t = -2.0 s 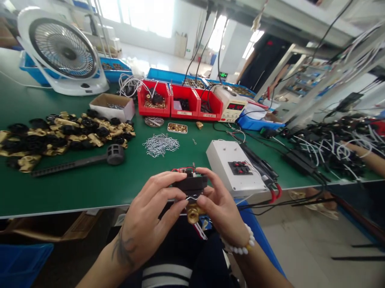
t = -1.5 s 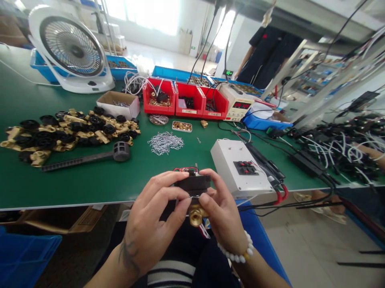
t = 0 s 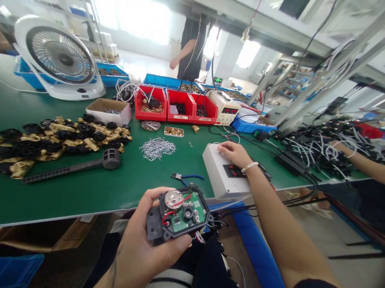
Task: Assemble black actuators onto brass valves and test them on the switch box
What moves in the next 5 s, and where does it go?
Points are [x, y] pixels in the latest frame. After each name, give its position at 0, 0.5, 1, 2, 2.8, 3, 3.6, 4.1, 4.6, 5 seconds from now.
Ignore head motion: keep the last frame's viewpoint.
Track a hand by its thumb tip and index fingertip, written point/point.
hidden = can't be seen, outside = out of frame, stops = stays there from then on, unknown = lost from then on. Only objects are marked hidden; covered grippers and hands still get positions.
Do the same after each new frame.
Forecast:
black actuator with brass valve attached: [179, 214] [177, 208] [175, 202] [172, 204] [171, 205] [174, 203] [169, 206] stops

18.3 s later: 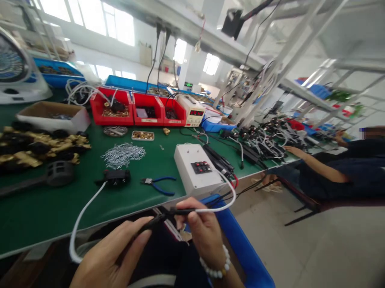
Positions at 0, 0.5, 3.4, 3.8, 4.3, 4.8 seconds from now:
black actuator with open circuit board and white lead: [116, 177] [116, 177] [124, 188] [134, 202] [136, 218] [128, 226]
white test cable with black connector: [179, 212] [187, 215] [185, 227] hidden hidden hidden
left hand: [146, 235]/[151, 221] [150, 229]/[156, 219] [127, 191]/[119, 178] [137, 221]/[119, 182] [121, 238]/[116, 195] [140, 239]/[127, 201]
right hand: [188, 217]/[177, 210] [195, 209]/[186, 208] [185, 144]/[189, 151] [213, 146]/[216, 147] [147, 245]/[151, 188] [159, 218]/[138, 196]

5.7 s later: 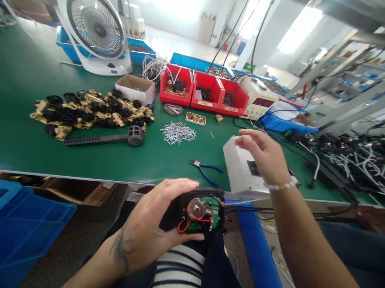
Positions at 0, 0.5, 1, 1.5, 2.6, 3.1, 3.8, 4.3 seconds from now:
black actuator with open circuit board and white lead: [200, 212] [199, 212] [196, 210] [202, 212] [176, 165] stops
brass valve with black round mount: hidden hidden hidden hidden [49, 129] [127, 153] [198, 205] [195, 201]
left hand: [203, 234]/[196, 186] [202, 233]/[197, 187] [202, 235]/[192, 183] [206, 241]/[195, 185] [67, 125]/[56, 124] [132, 162]/[111, 139] [202, 219]/[204, 188] [174, 166]/[174, 162]
right hand: [242, 139]/[236, 135] [221, 195]/[200, 180] [261, 141]/[261, 130] [248, 143]/[246, 145] [206, 195]/[203, 195] [190, 207]/[188, 187] [200, 219]/[200, 188] [198, 218]/[200, 191]

